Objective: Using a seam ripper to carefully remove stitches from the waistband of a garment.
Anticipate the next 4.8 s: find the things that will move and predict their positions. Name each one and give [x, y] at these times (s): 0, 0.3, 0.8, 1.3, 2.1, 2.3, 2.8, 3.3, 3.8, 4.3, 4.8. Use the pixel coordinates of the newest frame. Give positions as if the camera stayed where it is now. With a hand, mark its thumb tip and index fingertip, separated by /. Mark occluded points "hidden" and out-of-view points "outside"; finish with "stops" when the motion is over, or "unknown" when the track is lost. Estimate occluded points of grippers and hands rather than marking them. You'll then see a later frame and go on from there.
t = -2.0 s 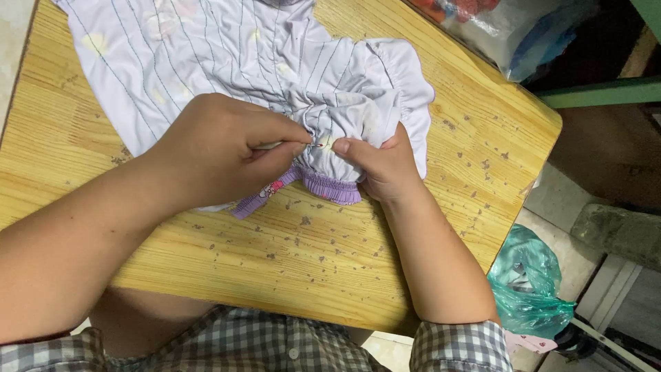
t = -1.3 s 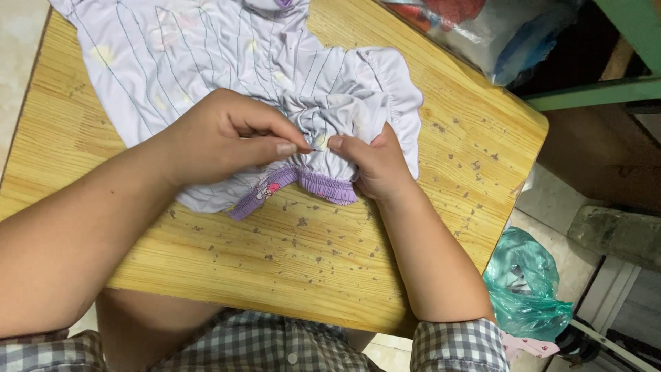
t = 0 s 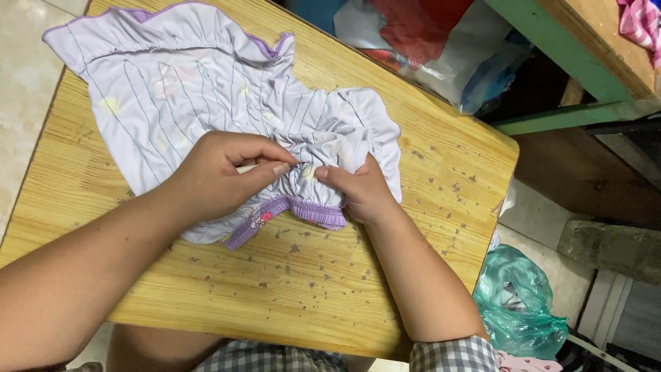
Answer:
white-handled seam ripper: [264, 165] [263, 171] [259, 167] [264, 174] [264, 175] [266, 177] [248, 174] [262, 177] stops
left hand: [282, 166]/[297, 163] [286, 171]/[301, 168] [278, 161]/[295, 161] [282, 174]/[295, 170] [284, 176]/[295, 173] [287, 180]/[300, 176] [279, 179]/[292, 176] [284, 179]/[294, 177] stops
right hand: [311, 170]/[314, 146] [312, 170]/[316, 143] [312, 166]/[317, 140] [316, 172]/[323, 136] [316, 173]/[321, 137] stops

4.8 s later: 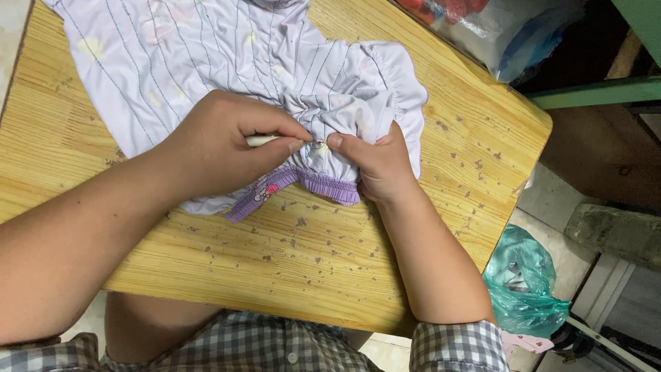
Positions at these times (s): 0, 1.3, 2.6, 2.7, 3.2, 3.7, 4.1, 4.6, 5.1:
white-handled seam ripper: [272, 139] [257, 127] [267, 137] [268, 138] [266, 135] [269, 151] [270, 139] [265, 137] [270, 140]
left hand: [299, 141]/[314, 142] [296, 127]/[306, 123] [296, 141]/[310, 137] [296, 142]/[310, 138] [294, 140]/[305, 136] [303, 162]/[319, 160] [302, 151]/[318, 151] [296, 141]/[312, 139] [297, 144]/[310, 140]
right hand: [328, 140]/[337, 101] [329, 143]/[331, 106] [332, 144]/[338, 102] [331, 143]/[338, 102] [334, 144]/[339, 100] [325, 145]/[330, 119] [318, 155]/[325, 125] [332, 144]/[342, 103] [331, 147]/[340, 104]

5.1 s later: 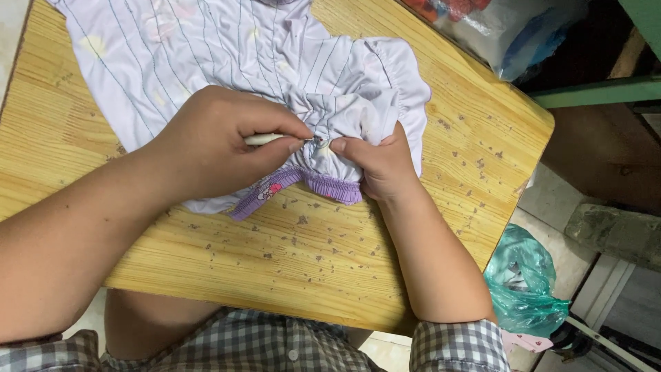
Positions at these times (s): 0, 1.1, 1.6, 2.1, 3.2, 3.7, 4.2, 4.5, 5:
white-handled seam ripper: [272, 137] [272, 108] [268, 113] [281, 140] [280, 144] [269, 143] [299, 151] [297, 161] [264, 125]
left hand: [299, 142]/[311, 138] [293, 117]/[304, 114] [276, 119]/[298, 115] [294, 145]/[306, 148] [288, 143]/[299, 152] [296, 146]/[309, 147] [315, 165]/[320, 131] [304, 161]/[309, 156] [298, 135]/[294, 149]
right hand: [332, 145]/[342, 102] [312, 159]/[320, 115] [315, 169]/[322, 123] [329, 152]/[334, 108] [330, 148]/[336, 105] [327, 146]/[333, 104] [327, 148]/[328, 113] [326, 147]/[328, 115] [333, 142]/[334, 104]

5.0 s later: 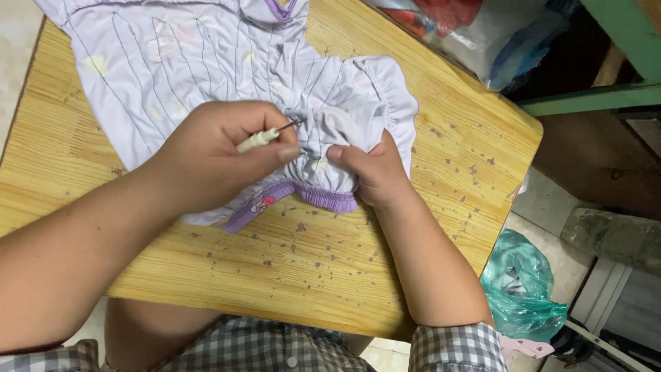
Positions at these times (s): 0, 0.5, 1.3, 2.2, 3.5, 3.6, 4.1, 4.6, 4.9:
white-handled seam ripper: [263, 137] [276, 155] [270, 169] [272, 150] [268, 148] [268, 149] [263, 163] [285, 233] [271, 131]
left hand: [296, 147]/[292, 159] [289, 156]/[284, 166] [300, 180]/[312, 186] [291, 151]/[293, 161] [292, 148]/[290, 163] [292, 148]/[290, 167] [296, 174]/[311, 171] [310, 245]/[325, 248] [304, 143]/[310, 110]
right hand: [329, 152]/[330, 116] [334, 151]/[336, 112] [331, 149]/[334, 113] [334, 150]/[336, 114] [329, 152]/[336, 112] [328, 152]/[334, 115] [326, 151]/[331, 110] [325, 147]/[328, 113] [322, 162]/[318, 149]

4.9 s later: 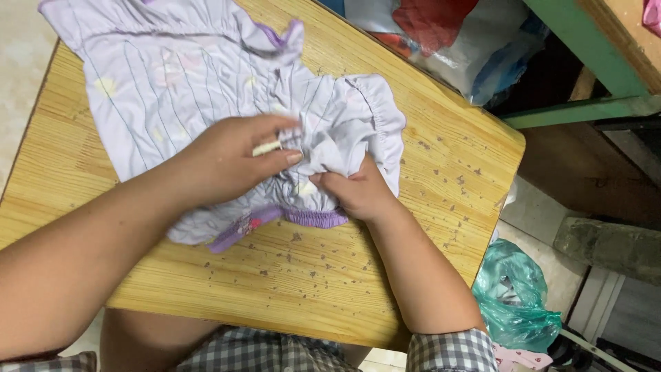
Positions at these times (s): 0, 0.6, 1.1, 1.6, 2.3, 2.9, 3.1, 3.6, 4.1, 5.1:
white-handled seam ripper: [268, 148] [272, 150] [268, 148] [282, 166] [292, 171] [263, 197] [262, 182] [280, 171] [276, 171] [260, 174]
left hand: [299, 158]/[304, 128] [281, 150]/[289, 152] [279, 151]/[289, 151] [279, 171]/[289, 165] [285, 171]/[288, 180] [297, 210]/[310, 209] [293, 189]/[306, 178] [285, 167]/[291, 171] [288, 172]/[293, 174] [289, 182]/[304, 177]
right hand: [316, 176]/[313, 163] [314, 181]/[313, 153] [309, 179]/[309, 147] [324, 168]/[326, 129] [322, 167]/[325, 131] [317, 165]/[319, 135] [319, 167]/[324, 130] [323, 167]/[327, 131] [321, 168]/[325, 134] [316, 164]/[318, 134]

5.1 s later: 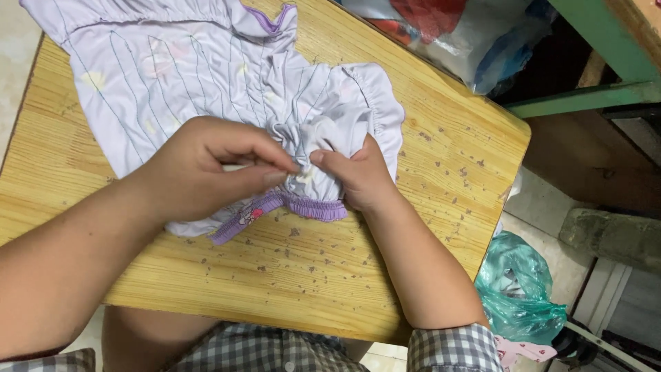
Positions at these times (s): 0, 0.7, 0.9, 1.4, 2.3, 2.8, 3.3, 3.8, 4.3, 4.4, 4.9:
white-handled seam ripper: [253, 167] [265, 163] [266, 165] [266, 167] [258, 163] [263, 163] [263, 186] [258, 159] [259, 161] [259, 161] [259, 224]
left hand: [283, 175]/[299, 170] [282, 161]/[288, 161] [281, 165]/[289, 164] [284, 168]/[294, 174] [284, 164]/[292, 167] [279, 162]/[285, 166] [292, 195]/[305, 196] [283, 158]/[290, 163] [281, 159]/[287, 165] [283, 158]/[292, 162] [288, 243]/[304, 250]
right hand: [313, 156]/[315, 125] [322, 159]/[320, 125] [320, 160]/[322, 123] [318, 158]/[320, 118] [318, 155]/[319, 122] [323, 149]/[322, 117] [320, 146]/[321, 114] [323, 146]/[322, 116] [322, 147]/[320, 119] [321, 147]/[321, 119] [321, 143]/[320, 112]

